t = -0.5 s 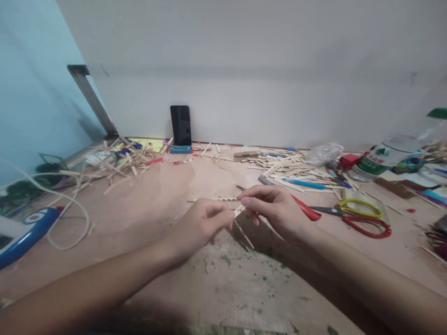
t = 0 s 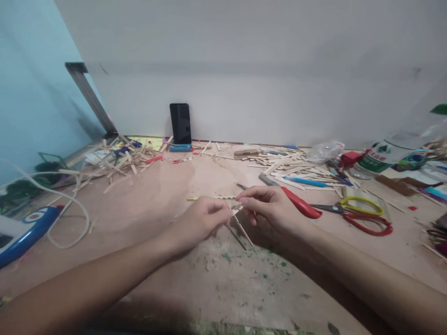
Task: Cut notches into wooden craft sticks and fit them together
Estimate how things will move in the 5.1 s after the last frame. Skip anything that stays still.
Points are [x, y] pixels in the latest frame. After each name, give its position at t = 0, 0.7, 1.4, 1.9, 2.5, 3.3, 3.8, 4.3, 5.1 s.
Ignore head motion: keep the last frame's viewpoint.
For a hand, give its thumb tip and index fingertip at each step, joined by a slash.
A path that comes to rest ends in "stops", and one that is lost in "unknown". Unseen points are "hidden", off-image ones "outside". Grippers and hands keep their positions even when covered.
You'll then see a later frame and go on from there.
crossed wooden craft stick assembly: [237, 217] [233, 216] [233, 202] [232, 204] [231, 208] [236, 218] [236, 212] [240, 228] [242, 226]
left hand: [241, 208]/[228, 224] [239, 214]/[228, 223] [227, 198]/[223, 210] [233, 202]/[232, 197] [234, 205]/[235, 206] [238, 213]/[237, 216] [234, 207]/[234, 208] [240, 227]/[237, 230] [241, 220]/[240, 222]
right hand: [234, 198]/[234, 203] [232, 201]/[231, 207] [232, 202]/[227, 204] [230, 206]/[229, 210] [232, 199]/[228, 200] [234, 205]/[231, 210] [232, 215]/[229, 219] unknown

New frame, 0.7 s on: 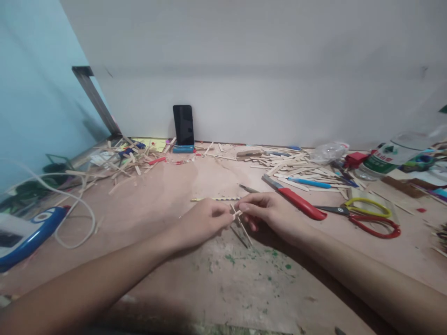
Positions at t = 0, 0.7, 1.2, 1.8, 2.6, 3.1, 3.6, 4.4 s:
crossed wooden craft stick assembly: [237, 217] [237, 203] [235, 205] [234, 208] [239, 219] [239, 212] [244, 229] [246, 226]
left hand: [242, 215]/[232, 224] [230, 199]/[226, 211] [237, 203]/[236, 198] [238, 206]/[238, 206] [242, 214]/[240, 216] [237, 208]/[238, 208] [244, 228]/[241, 231] [244, 221]/[244, 223]
right hand: [235, 202]/[234, 208] [236, 203]/[231, 205] [233, 207]/[232, 211] [236, 200]/[231, 201] [238, 206]/[234, 210] [236, 216]/[232, 220] unknown

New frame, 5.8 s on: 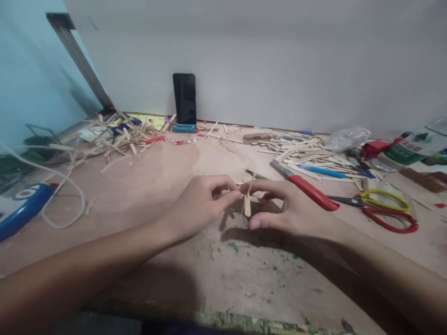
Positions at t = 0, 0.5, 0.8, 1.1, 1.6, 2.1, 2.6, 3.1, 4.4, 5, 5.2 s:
crossed wooden craft stick assembly: [247, 198] [249, 192] [250, 194] [250, 195] [246, 196] [246, 196] [249, 191] [249, 192] [244, 194] [242, 189] [244, 190]
left hand: [241, 193]/[241, 201] [241, 189]/[242, 199] [239, 189]/[241, 199] [241, 190]/[243, 201] [237, 190]/[240, 202] [237, 188]/[242, 197] [238, 186]/[241, 191] [238, 186]/[241, 193] [239, 185]/[238, 195] [245, 187]/[235, 198] [246, 187]/[232, 202]
right hand: [237, 224]/[238, 205] [238, 210]/[232, 191] [249, 203]/[234, 190] [247, 214]/[232, 192] [245, 213]/[225, 199] [236, 233]/[223, 190] [239, 225]/[234, 176] [241, 222]/[240, 187] unknown

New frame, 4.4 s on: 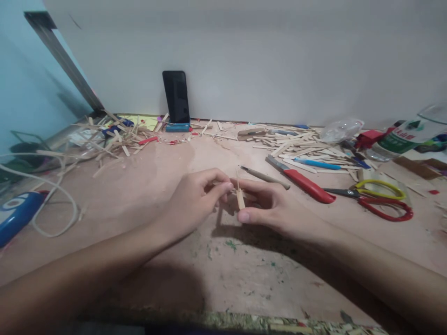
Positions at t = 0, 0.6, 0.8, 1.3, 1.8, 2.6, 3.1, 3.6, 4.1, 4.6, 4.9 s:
crossed wooden craft stick assembly: [239, 193] [238, 187] [239, 188] [242, 187] [246, 183] [246, 194] [243, 187] [242, 187] [245, 188] [246, 189] [243, 186]
left hand: [234, 184]/[233, 194] [240, 185]/[231, 197] [241, 185]/[228, 201] [239, 184]/[232, 197] [240, 184]/[234, 198] [246, 184]/[241, 201] [234, 188]/[240, 201] [237, 191]/[246, 211] [239, 189]/[247, 214] [240, 191]/[250, 214] [235, 190]/[242, 209]

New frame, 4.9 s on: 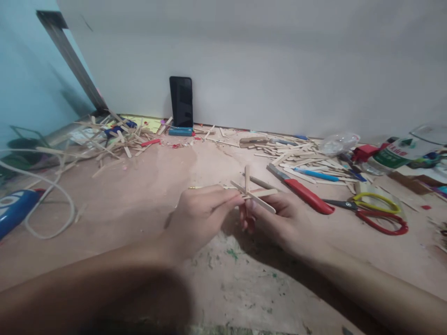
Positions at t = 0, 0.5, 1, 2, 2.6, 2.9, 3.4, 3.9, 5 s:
crossed wooden craft stick assembly: [249, 195] [249, 193] [244, 195] [248, 201] [249, 206] [249, 204] [255, 216] [251, 212] [259, 229]
left hand: [240, 198]/[247, 217] [238, 196]/[242, 201] [240, 195]/[242, 204] [245, 183]/[234, 211] [248, 189]/[234, 214] [247, 186]/[237, 214] [257, 199]/[239, 225] [257, 197]/[232, 223] [275, 210]/[242, 234]
right hand: [238, 203]/[243, 221] [238, 214]/[235, 179] [249, 201]/[244, 195] [243, 221]/[239, 212] [234, 236]/[237, 213] [244, 221]/[241, 214] [265, 225]/[250, 225] [238, 222]/[242, 237] [251, 235]/[238, 222]

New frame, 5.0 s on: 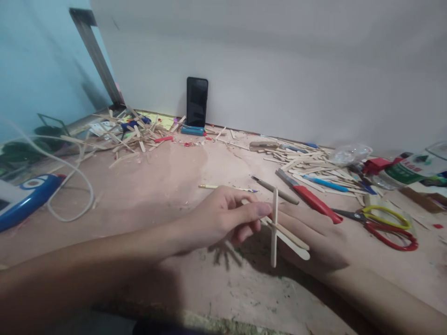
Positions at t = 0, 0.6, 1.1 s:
left hand: [295, 208]/[256, 230] [268, 216]/[244, 231] [270, 207]/[244, 227]
right hand: [264, 232]/[253, 218] [269, 225]/[252, 209] [268, 221]/[253, 205]

